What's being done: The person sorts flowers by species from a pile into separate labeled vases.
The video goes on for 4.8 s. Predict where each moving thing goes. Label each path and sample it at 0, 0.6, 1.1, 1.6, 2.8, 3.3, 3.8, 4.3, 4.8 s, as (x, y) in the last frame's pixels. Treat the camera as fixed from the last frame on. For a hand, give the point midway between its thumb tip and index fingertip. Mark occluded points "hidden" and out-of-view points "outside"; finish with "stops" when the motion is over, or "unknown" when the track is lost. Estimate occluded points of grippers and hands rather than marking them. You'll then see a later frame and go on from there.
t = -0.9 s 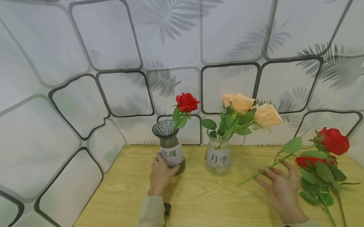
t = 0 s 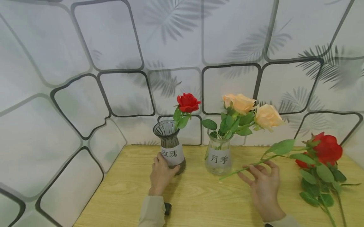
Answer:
red rose: (293, 152) (284, 153) (275, 153) (268, 155) (255, 155) (251, 145) (251, 136) (238, 130) (226, 119)
right hand: (256, 162) (249, 162) (239, 159) (232, 159) (216, 149) (213, 137) (210, 128) (199, 127) (192, 121)

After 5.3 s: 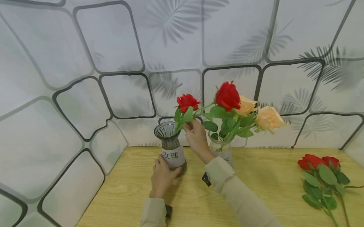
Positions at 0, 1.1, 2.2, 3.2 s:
red rose: (209, 107) (192, 117) stops
right hand: (183, 122) (193, 147) (219, 160) (249, 165)

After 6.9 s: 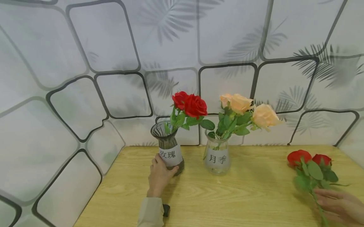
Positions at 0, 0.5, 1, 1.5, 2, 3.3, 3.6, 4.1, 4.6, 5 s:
red rose: hidden (310, 165) (314, 162) (319, 159) (314, 157) (295, 150) (294, 150) (280, 150) (266, 150) (257, 149)

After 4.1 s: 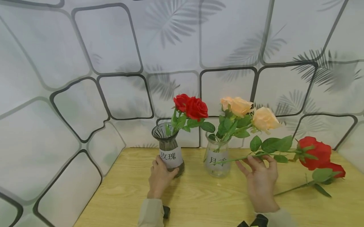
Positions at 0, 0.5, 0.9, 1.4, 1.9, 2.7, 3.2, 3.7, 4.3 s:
red rose: (280, 152) (266, 152) (257, 151) (244, 152) (235, 147) (221, 137) (211, 130) (171, 112) (159, 134)
right hand: (255, 156) (241, 155) (232, 154) (219, 148) (210, 139) (191, 132) (179, 129) (164, 130) (165, 136)

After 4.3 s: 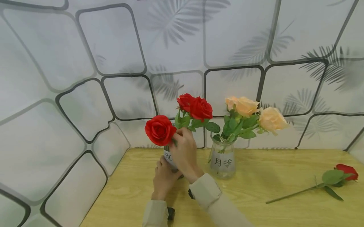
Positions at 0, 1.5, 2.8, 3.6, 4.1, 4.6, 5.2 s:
right hand: (168, 137) (215, 161) (273, 159) (321, 168) (330, 186) (319, 186) (307, 183)

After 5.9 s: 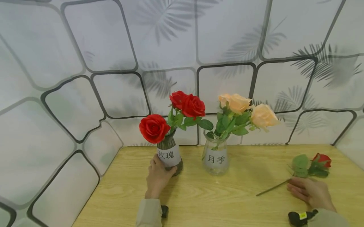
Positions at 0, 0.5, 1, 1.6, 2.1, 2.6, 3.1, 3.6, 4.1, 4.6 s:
red rosebud with dark stem: (302, 172) (301, 170) (295, 167) (290, 164) (291, 157) (290, 153) (287, 151) (288, 148) (291, 149) (292, 151)
right hand: (293, 178) (290, 174) (293, 172) (289, 167) (287, 167) (284, 161) (280, 157) (274, 155) (270, 153) (264, 154)

